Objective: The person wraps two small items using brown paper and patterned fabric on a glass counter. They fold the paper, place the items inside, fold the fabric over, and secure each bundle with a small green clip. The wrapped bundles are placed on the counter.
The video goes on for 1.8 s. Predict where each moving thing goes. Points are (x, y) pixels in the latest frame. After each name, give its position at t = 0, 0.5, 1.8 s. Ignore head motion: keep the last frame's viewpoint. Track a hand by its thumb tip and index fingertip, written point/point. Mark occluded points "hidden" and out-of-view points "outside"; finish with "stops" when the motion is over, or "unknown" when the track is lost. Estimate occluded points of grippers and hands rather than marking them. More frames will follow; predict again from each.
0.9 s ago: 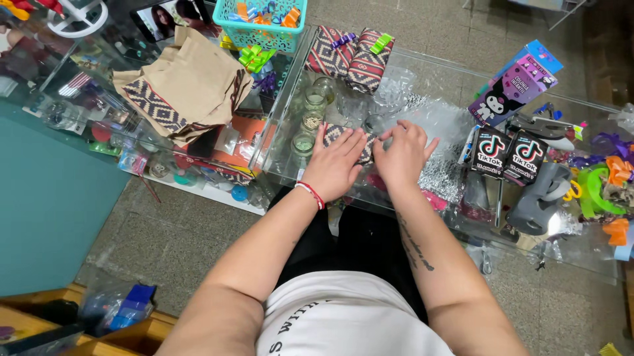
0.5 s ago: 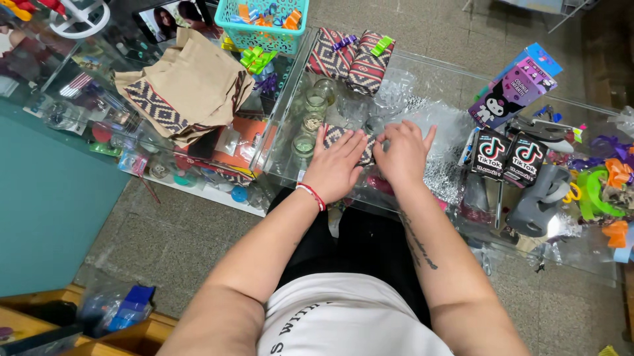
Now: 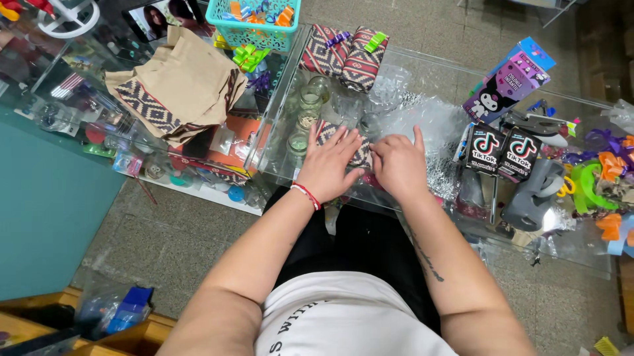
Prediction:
left hand: (365, 170)/(361, 140) (340, 160)/(351, 155) (340, 168)/(338, 170)
right hand: (373, 153)/(372, 150) (359, 182)/(360, 173) (346, 184)/(348, 178)

